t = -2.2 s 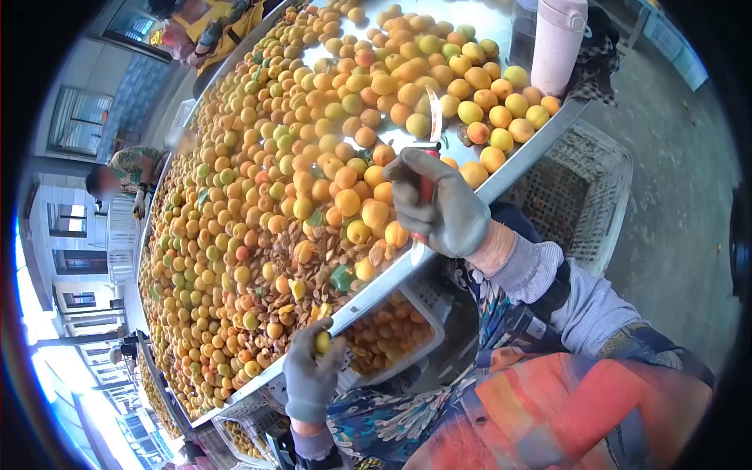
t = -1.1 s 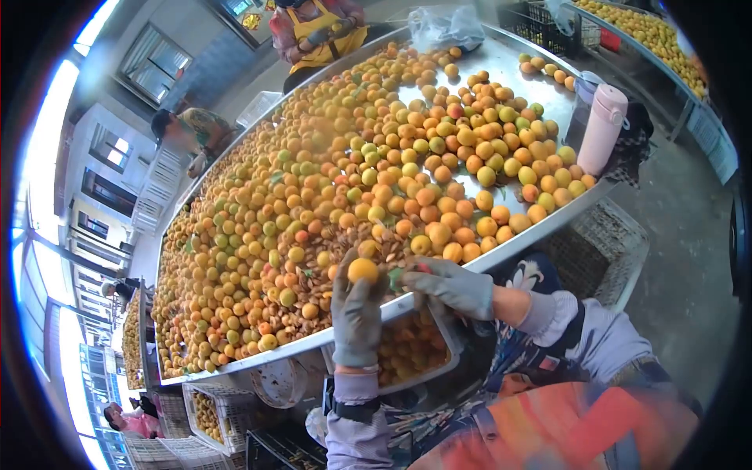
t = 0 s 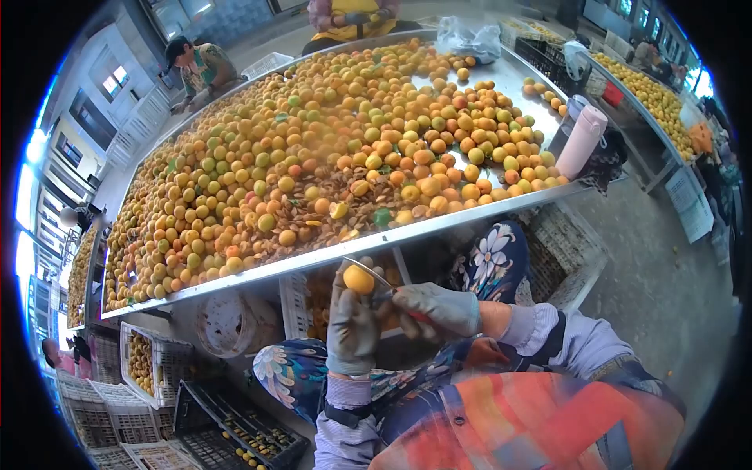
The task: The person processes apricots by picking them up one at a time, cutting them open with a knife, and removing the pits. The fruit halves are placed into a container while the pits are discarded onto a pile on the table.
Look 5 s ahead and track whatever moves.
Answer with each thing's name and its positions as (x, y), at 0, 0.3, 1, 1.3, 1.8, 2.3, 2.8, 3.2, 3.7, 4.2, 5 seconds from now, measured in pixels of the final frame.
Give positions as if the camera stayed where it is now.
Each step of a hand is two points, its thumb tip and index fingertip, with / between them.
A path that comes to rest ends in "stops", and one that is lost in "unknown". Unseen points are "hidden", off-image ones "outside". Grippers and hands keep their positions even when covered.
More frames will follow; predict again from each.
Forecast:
red-handled curved knife: (397, 295) (395, 295) (401, 295) (407, 288) (411, 295) (407, 292) (404, 294) (403, 298) (402, 293) (413, 272) (396, 255)
yellow-orange apricot: (358, 278) (359, 278) (369, 274) (375, 270) (380, 281) (382, 284) (377, 276) (386, 276) (391, 276) (369, 284) (378, 289)
left hand: (348, 293)/(349, 264) (362, 284)/(352, 259) (371, 279)/(368, 261) (379, 275)/(378, 256) (384, 289)/(371, 254) (378, 286)/(378, 261) (372, 276)/(380, 260) (375, 276)/(396, 265) (382, 271)/(398, 269) (371, 285)/(370, 275) (349, 286)/(367, 282)
right hand: (396, 293)/(408, 320) (397, 299)/(414, 327) (398, 283)/(401, 313) (400, 282)/(402, 316) (408, 284)/(431, 325) (409, 280)/(413, 314) (408, 287)/(414, 321) (407, 291)/(414, 329) (413, 286)/(408, 311) (412, 280)/(408, 301) (388, 271)/(381, 275)

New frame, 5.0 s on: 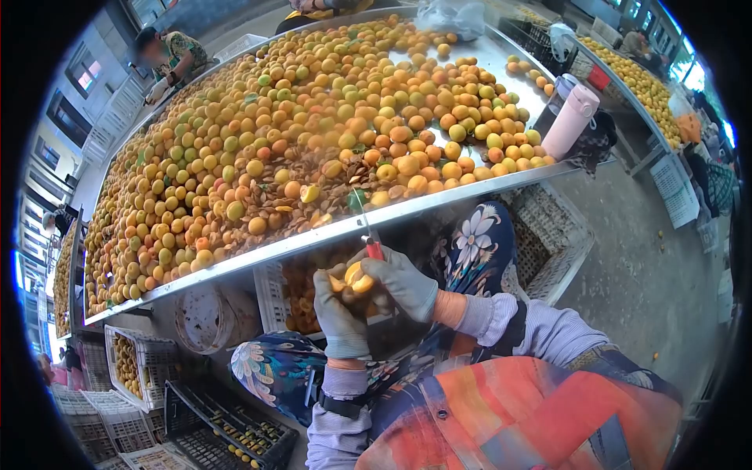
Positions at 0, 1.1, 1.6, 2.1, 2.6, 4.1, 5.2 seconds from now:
red-handled curved knife: (371, 242) (390, 212) (383, 241) (405, 211) (407, 187) (473, 147) (409, 188)
yellow-orange apricot: (354, 278) (373, 298) (387, 306) (384, 297) (369, 257) hidden hidden
left hand: (323, 276)/(343, 271) (377, 303)/(371, 274) (395, 311)/(394, 296) (390, 300)/(385, 280) (372, 261)/(371, 244) (365, 201)/(363, 185) (339, 186)/(342, 172)
right hand: (363, 260)/(356, 265) (370, 232)/(362, 239) (356, 273)/(365, 284) (387, 209)/(385, 235) (391, 170)/(386, 193) (470, 143)/(462, 154) (398, 194)/(393, 212)

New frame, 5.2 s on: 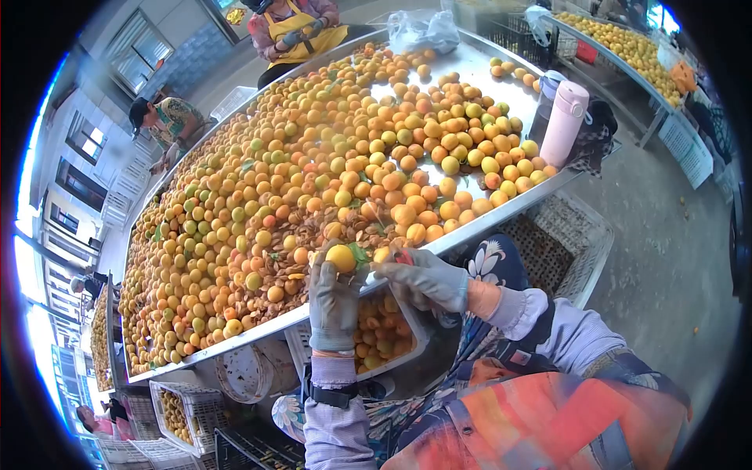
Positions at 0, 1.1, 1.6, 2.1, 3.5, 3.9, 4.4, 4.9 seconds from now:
red-handled curved knife: (397, 255) (385, 327) (398, 333) (402, 341) (406, 321) (404, 319) (401, 320) (392, 325)
yellow-orange apricot: (340, 258) (351, 324) (363, 329) (365, 340) (382, 312) (386, 309) (375, 307) (375, 310)
green leaf: (358, 254) (394, 353) (413, 358) (421, 363) (418, 350) (417, 348) (411, 348) (401, 355)
left hand: (332, 264)/(335, 245) (353, 336)/(345, 306) (361, 342)/(359, 308) (354, 349)/(368, 318) (379, 317)/(381, 292) (385, 313)/(381, 288) (382, 316)/(374, 289) (369, 308)/(384, 302)
right hand: (386, 265)/(387, 280) (387, 336)/(403, 352) (397, 341)/(424, 358) (403, 353)/(433, 363) (406, 328)/(418, 352) (405, 323)/(416, 347) (400, 324)/(411, 348) (393, 327)/(407, 362)

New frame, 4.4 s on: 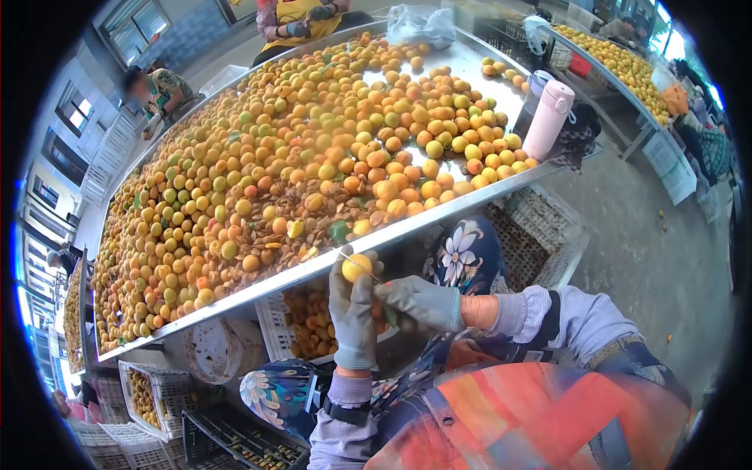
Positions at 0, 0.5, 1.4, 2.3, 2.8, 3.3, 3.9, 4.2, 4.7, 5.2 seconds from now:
red-handled curved knife: (381, 284) (371, 289) (373, 296) (370, 295) (360, 297) (372, 297) (370, 296) (356, 297) (362, 303) (364, 302)
yellow-orange apricot: (356, 268) (354, 276) (352, 276) (357, 281) (347, 281) (353, 282) (353, 283) (346, 283) (346, 287) (354, 289)
green leaf: (390, 315) (380, 321) (383, 324) (380, 326) (368, 324) (382, 326) (378, 324) (368, 324) (374, 329) (376, 329)
left hand: (363, 276)/(355, 252) (349, 271)/(363, 269) (336, 276)/(358, 270) (349, 276)/(364, 278) (326, 280)/(348, 273) (344, 279)/(359, 278) (350, 279)/(361, 283) (337, 284)/(354, 287) (336, 285)/(349, 282) (340, 284)/(360, 289)
right hand: (381, 287)/(389, 316) (373, 290)/(385, 330) (371, 300)/(385, 326) (369, 297)/(377, 326) (358, 298)/(369, 323) (372, 298)/(384, 327) (368, 293)/(377, 325) (360, 296)/(365, 329) (361, 304)/(372, 328) (362, 301)/(376, 329)

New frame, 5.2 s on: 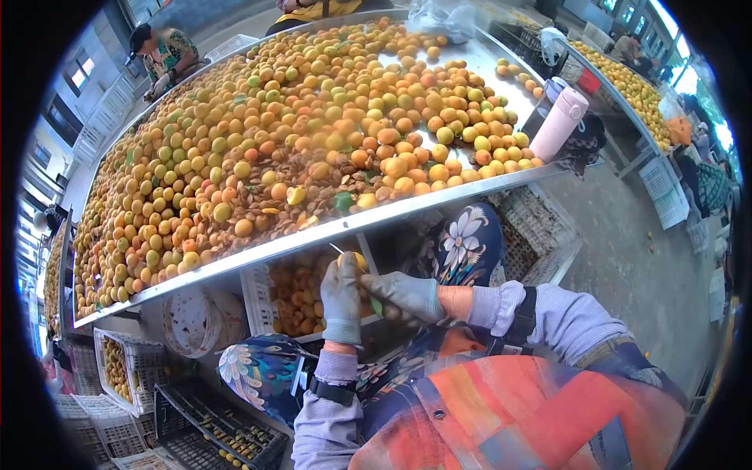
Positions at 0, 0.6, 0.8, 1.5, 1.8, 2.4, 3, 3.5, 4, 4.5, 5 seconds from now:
red-handled curved knife: (365, 276) (357, 283) (356, 283) (346, 239) (336, 256) (349, 239) (355, 209) (372, 213) (383, 205) (389, 201) (382, 214)
yellow-orange apricot: (354, 263) (351, 271) (345, 268) (343, 270) (342, 270) (319, 297) (312, 299) (353, 298) (360, 293) (364, 287) (367, 302)
left hand: (341, 256)/(360, 264) (326, 266)/(365, 264) (325, 265)/(353, 257) (338, 260)/(338, 262) (324, 259)/(343, 259) (288, 292)/(329, 281) (291, 295)/(319, 281) (331, 293)/(360, 282) (378, 297)/(360, 279) (338, 283)/(367, 272) (383, 302)/(358, 282)
right hand: (365, 274)/(375, 306) (365, 280)/(370, 315) (358, 290)/(370, 313) (335, 251)/(341, 258) (328, 273)/(340, 262) (341, 255)/(338, 263) (335, 222)/(332, 226) (348, 217)/(345, 242) (366, 200)/(366, 224) (361, 208)/(359, 229) (352, 229)/(357, 252)

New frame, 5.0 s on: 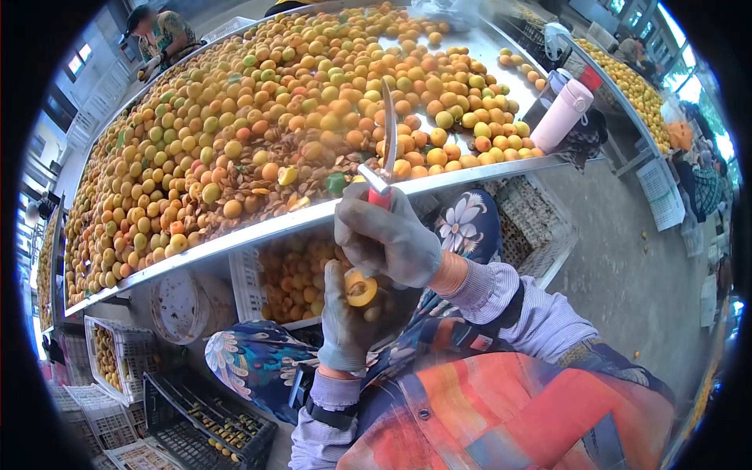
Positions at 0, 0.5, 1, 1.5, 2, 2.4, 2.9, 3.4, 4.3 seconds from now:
red-handled curved knife: (380, 192) (373, 212) (393, 188) (392, 196) (376, 204) (378, 218) (385, 202) (353, 283) (385, 215)
yellow-orange apricot: (358, 288) (377, 304) (371, 276) (377, 289) (381, 293) stops
left hand: (376, 288)/(350, 267) (400, 307)/(381, 270) (348, 263)/(375, 256) (350, 270)/(384, 282) (367, 273)/(373, 272) (355, 276)/(384, 279) (364, 272)/(390, 277) (422, 324)/(412, 313) (366, 275)/(378, 265)
right hand: (345, 207)/(350, 233) (356, 239)/(353, 255) (358, 197)/(355, 215) (373, 188)/(376, 212) (349, 220)/(349, 235) (346, 232)/(354, 252) (355, 214)/(361, 239) (337, 300)/(346, 303) (355, 223)/(356, 243)

